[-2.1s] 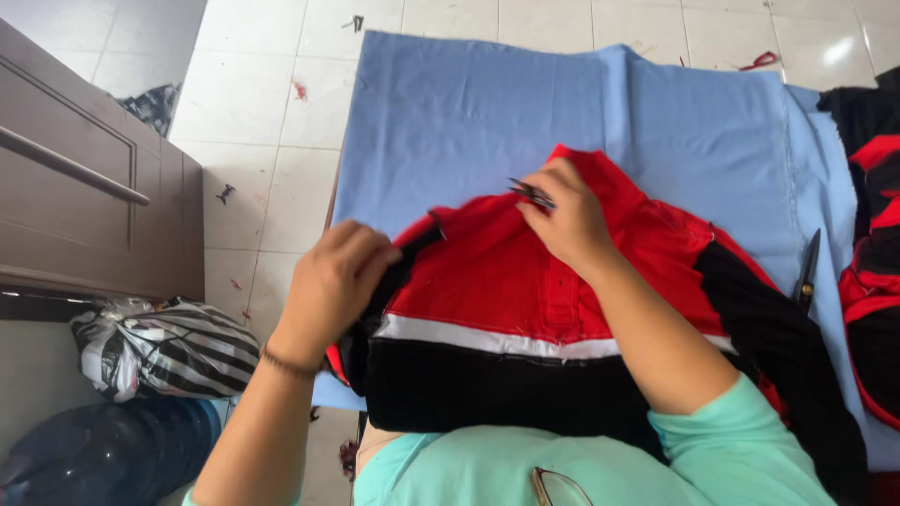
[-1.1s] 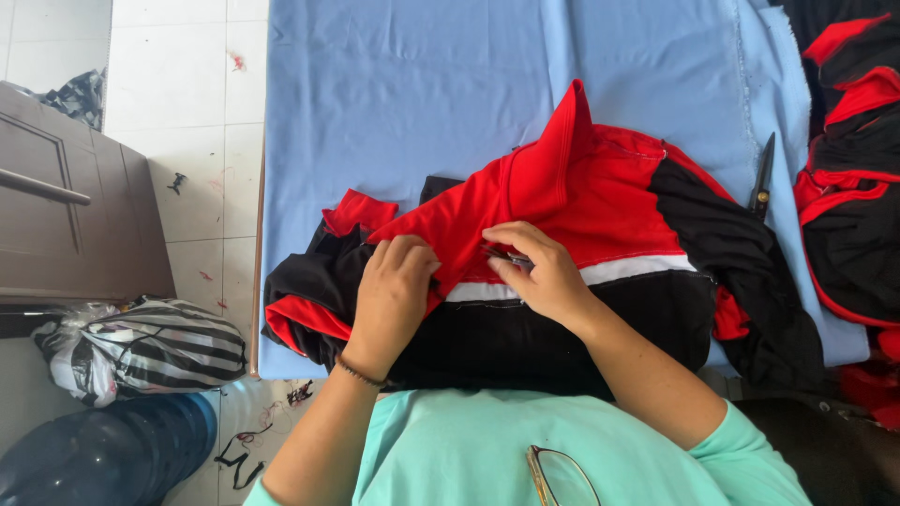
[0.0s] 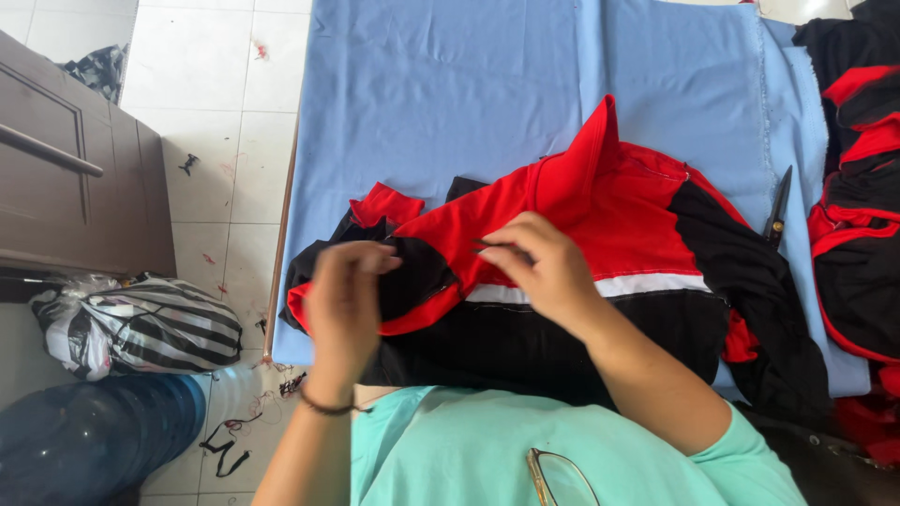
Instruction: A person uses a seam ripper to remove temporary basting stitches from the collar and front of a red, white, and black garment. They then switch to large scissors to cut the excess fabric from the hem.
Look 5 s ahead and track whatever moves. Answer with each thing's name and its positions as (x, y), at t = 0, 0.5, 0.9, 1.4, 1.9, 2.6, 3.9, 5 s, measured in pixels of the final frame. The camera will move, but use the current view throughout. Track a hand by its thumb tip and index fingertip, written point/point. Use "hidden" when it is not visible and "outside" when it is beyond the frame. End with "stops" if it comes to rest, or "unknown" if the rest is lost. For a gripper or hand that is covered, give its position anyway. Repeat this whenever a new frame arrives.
red, white and black collared shirt: (570, 267) (570, 267) (562, 279) (555, 282) (552, 278) (556, 273) (566, 268) (522, 270)
small black thread snips: (498, 249) (580, 245) (542, 263) (535, 262) (459, 244) (415, 200) (466, 254) (572, 145)
left hand: (368, 254)/(379, 261) (206, 313)/(202, 306) (291, 296)/(298, 290) (171, 343)/(176, 350) (326, 252)/(328, 244) (353, 221)/(350, 217) (373, 276)/(358, 244) (486, 209)/(485, 171)
right hand: (484, 250)/(486, 242) (541, 233)/(537, 256) (511, 256)/(505, 271) (503, 258)/(500, 275) (422, 248)/(420, 238) (386, 203)/(385, 178) (447, 254)/(440, 252) (563, 154)/(566, 140)

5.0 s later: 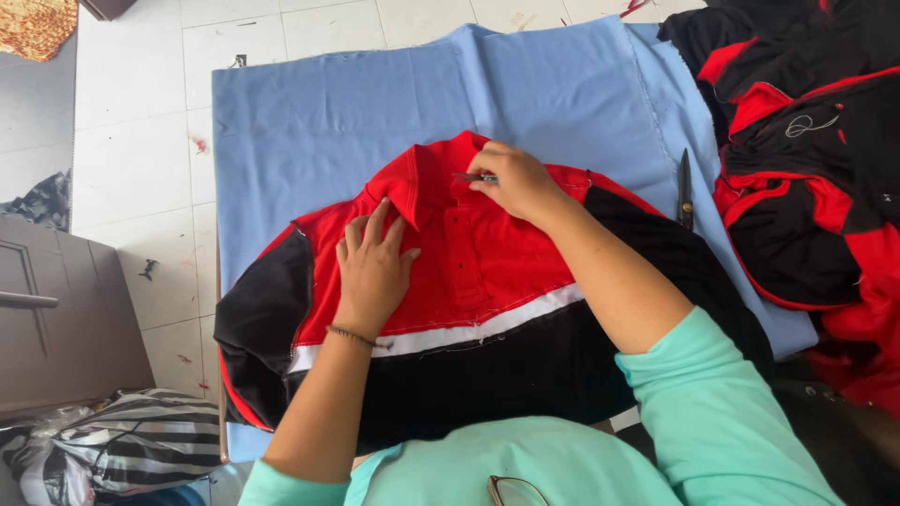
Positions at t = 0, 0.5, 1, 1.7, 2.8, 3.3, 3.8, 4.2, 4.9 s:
red, white and black collared shirt: (471, 302) (467, 297) (468, 297) (470, 295) (471, 282) stops
small black thread snips: (480, 179) (501, 150) (504, 191) (493, 188) (511, 371) (492, 357) (472, 353) (476, 359) (464, 291)
left hand: (414, 257)/(404, 221) (470, 223)/(461, 201) (455, 213)/(460, 196) (460, 219)/(464, 198) (433, 358)/(422, 339) (455, 349)/(459, 328) (453, 357)/(454, 329) (440, 341)/(440, 314) (434, 319)/(434, 294)
right hand: (475, 189)/(474, 176) (483, 158)/(486, 144) (479, 198)/(484, 190) (490, 203)/(455, 182) (508, 335)/(494, 352) (493, 362)/(486, 345) (473, 357)/(474, 343) (469, 358)/(470, 354) (459, 295)/(459, 283)

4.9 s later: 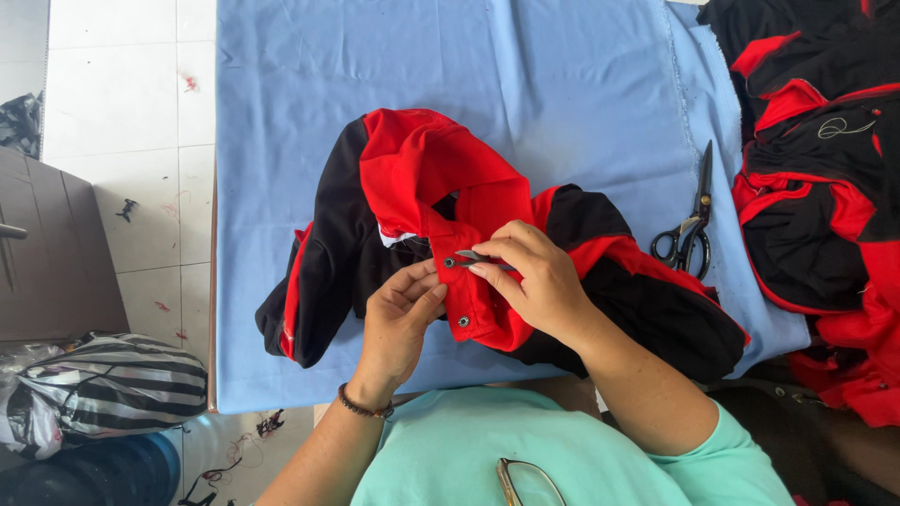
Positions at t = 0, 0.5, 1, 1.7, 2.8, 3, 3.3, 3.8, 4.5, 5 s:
small black thread snips: (481, 260) (466, 262) (467, 266) (485, 279) (498, 339) (493, 347) (544, 352) (513, 343) (482, 361) (473, 361)
left hand: (444, 286)/(445, 262) (446, 287)/(446, 264) (445, 287)/(446, 264) (445, 290)/(447, 270) (452, 312)/(458, 306) (450, 313)/(453, 309) (444, 313)/(447, 304) (443, 369)/(431, 337) (433, 371)/(438, 369) (449, 375)/(447, 381)
right hand: (476, 264)/(477, 251) (469, 261)/(471, 258) (468, 268)/(470, 260) (463, 282)/(465, 277) (475, 339)/(468, 334) (482, 340)/(470, 344) (503, 374)/(503, 380) (477, 349)/(478, 351) (474, 370)/(482, 349) (469, 366)/(469, 350)

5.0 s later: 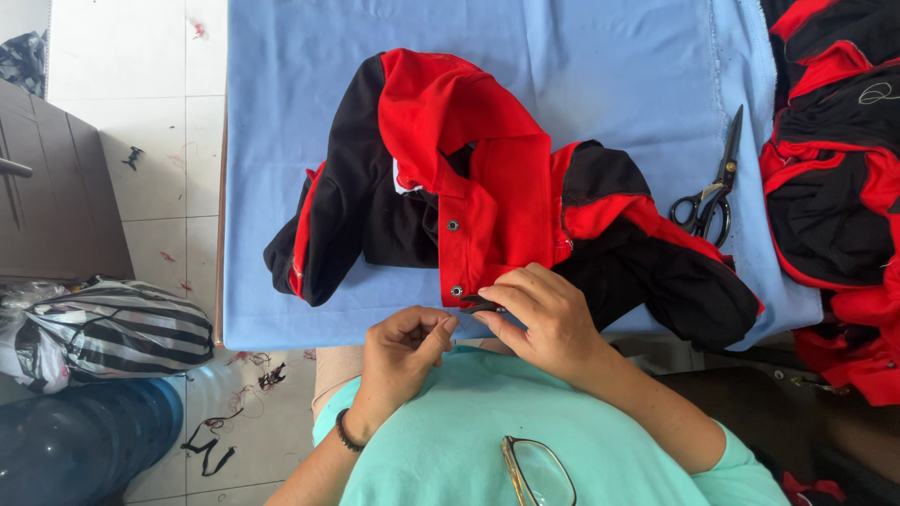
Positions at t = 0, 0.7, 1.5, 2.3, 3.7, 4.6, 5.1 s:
red, white and black collared shirt: (485, 205) (490, 202) (490, 202) (490, 202) (443, 216) (448, 224) (452, 223)
small black thread snips: (482, 305) (475, 316) (491, 272) (510, 255) (442, 105) (456, 263) (453, 269)
left hand: (456, 322)/(454, 328) (414, 325)/(424, 319) (423, 289)/(426, 298) (388, 234)/(371, 210) (442, 247)/(454, 231) (430, 271)/(444, 252) (434, 270)/(435, 241)
right hand: (478, 310)/(479, 294) (467, 318)/(475, 307) (485, 279)/(496, 263) (479, 274)/(494, 234) (402, 143)/(392, 73) (451, 261)/(455, 255) (453, 266)/(458, 265)

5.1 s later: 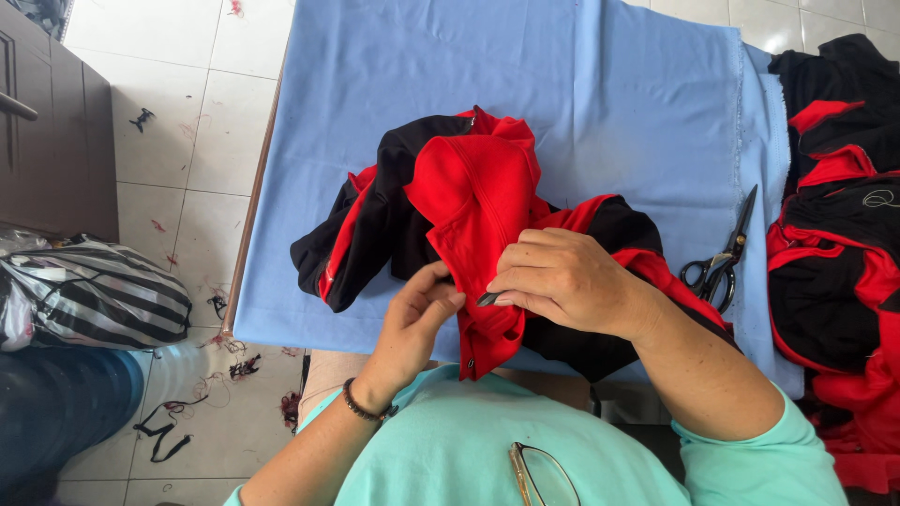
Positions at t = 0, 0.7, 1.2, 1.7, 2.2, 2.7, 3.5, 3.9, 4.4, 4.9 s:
red, white and black collared shirt: (485, 250) (487, 243) (488, 244) (488, 246) (491, 246) (491, 246) (490, 247) (493, 249) (498, 253) (520, 255)
small black thread snips: (491, 298) (476, 250) (471, 254) (472, 259) (475, 258) (470, 266) (470, 243) (513, 271) (523, 275) (509, 372)
left hand: (462, 294)/(467, 266) (444, 257)/(449, 241) (445, 260)/(452, 245) (443, 264)/(451, 250) (439, 258)/(454, 252) (439, 261)/(453, 253) (438, 261)/(450, 250) (442, 272)/(431, 247) (384, 294)/(396, 269) (446, 235)/(475, 233)
right hand: (492, 296)/(495, 294) (478, 254)/(478, 242) (478, 254)/(475, 251) (470, 258)/(471, 249) (474, 257)/(474, 250) (471, 261)/(474, 260) (473, 241)/(469, 236) (475, 283)/(490, 246) (496, 269)/(500, 254) (481, 358)/(483, 349)

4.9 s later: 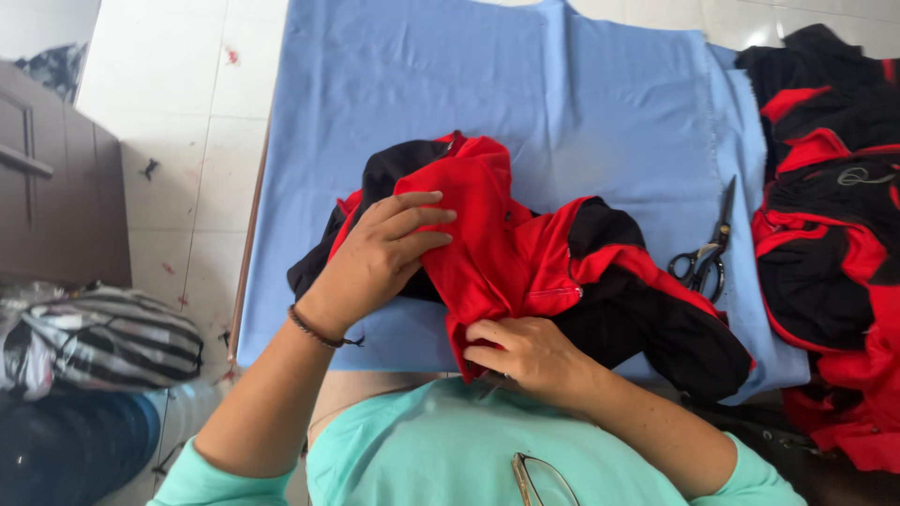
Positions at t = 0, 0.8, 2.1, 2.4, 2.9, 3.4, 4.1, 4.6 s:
small black thread snips: (499, 374) (565, 214) (464, 296) (489, 271) (486, 280) (487, 279) (486, 283) (500, 291)
left hand: (425, 246)/(450, 242) (448, 312)/(455, 302) (441, 263)/(443, 238) (457, 285)/(457, 252) (463, 300)/(460, 264) (461, 304)/(454, 264) (463, 306)/(457, 267) (468, 276)/(463, 269)
right hand: (471, 363)/(473, 354) (523, 220)/(518, 173) (463, 302)/(464, 288) (487, 278)/(493, 265) (487, 286)/(493, 272) (488, 288)/(494, 276) (491, 290)/(493, 281) (492, 297)/(497, 280)

